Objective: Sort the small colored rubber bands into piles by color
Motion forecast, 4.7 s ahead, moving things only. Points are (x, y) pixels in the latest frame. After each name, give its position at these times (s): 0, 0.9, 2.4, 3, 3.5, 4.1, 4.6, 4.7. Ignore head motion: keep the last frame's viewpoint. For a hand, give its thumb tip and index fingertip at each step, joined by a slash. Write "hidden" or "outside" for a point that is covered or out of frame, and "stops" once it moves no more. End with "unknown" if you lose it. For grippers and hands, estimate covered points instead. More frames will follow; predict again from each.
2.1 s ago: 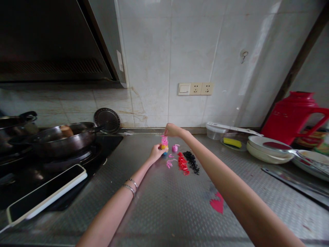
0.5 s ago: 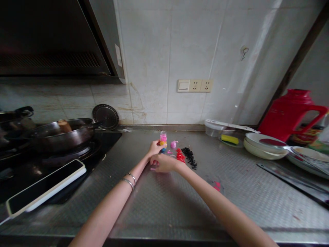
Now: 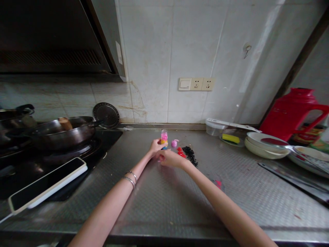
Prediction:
bunch of pink rubber bands: (169, 158) (169, 158) (168, 158) (168, 159) (167, 158) (167, 160) (170, 139) (167, 130)
right hand: (163, 162)/(158, 159) (176, 154)/(171, 151) (172, 153)/(168, 153) (170, 158)/(165, 155) (169, 162)/(166, 157) (169, 161)/(168, 163) (168, 142)/(165, 141) (167, 133)/(163, 131)

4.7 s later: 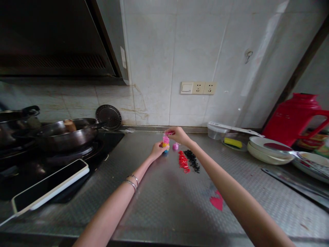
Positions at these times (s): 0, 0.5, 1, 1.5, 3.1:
right hand: (168, 136)/(165, 134) (167, 134)/(165, 134) (167, 133)/(165, 133) (168, 133)/(166, 131) (167, 127)/(167, 135)

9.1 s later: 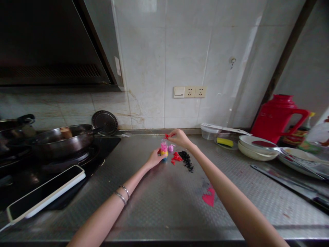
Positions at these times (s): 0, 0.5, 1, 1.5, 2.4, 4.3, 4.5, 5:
bunch of red rubber bands: (167, 137) (163, 140) (164, 143) (163, 141) (164, 145) hidden hidden hidden
bunch of red rubber bands: (176, 156) (176, 156) (176, 156) (176, 156) (176, 156) (176, 154) (176, 149) (167, 135)
right hand: (169, 138)/(169, 139) (166, 140)/(165, 140) (165, 139)/(166, 142) (165, 139)/(166, 140) (160, 137)/(165, 143) (177, 155)/(176, 156) (178, 150)/(177, 150) (169, 136)/(168, 137)

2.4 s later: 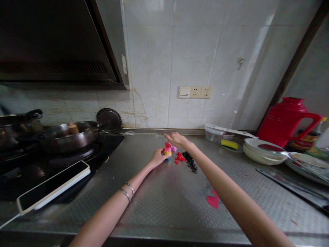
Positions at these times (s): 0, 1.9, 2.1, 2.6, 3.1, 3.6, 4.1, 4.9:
bunch of red rubber bands: (180, 156) (180, 153) (181, 149) (172, 135) (168, 139) stops
right hand: (165, 136)/(170, 142) (181, 155)/(180, 156) (182, 150)/(181, 150) (174, 136)/(172, 136) (169, 140)/(170, 140) stops

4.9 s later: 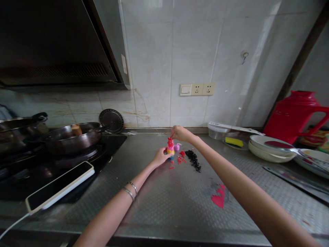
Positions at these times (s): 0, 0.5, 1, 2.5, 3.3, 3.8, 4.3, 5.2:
small pinch of red rubber bands: (182, 154) (182, 154) (182, 154) (182, 154) (178, 141) (171, 141) (170, 139) hidden
right hand: (173, 138)/(171, 138) (167, 137)/(173, 142) (164, 138)/(171, 144) (181, 154)/(182, 150) (178, 141)/(180, 143) (170, 139)/(171, 139) (168, 137)/(172, 138) (166, 133)/(170, 142)

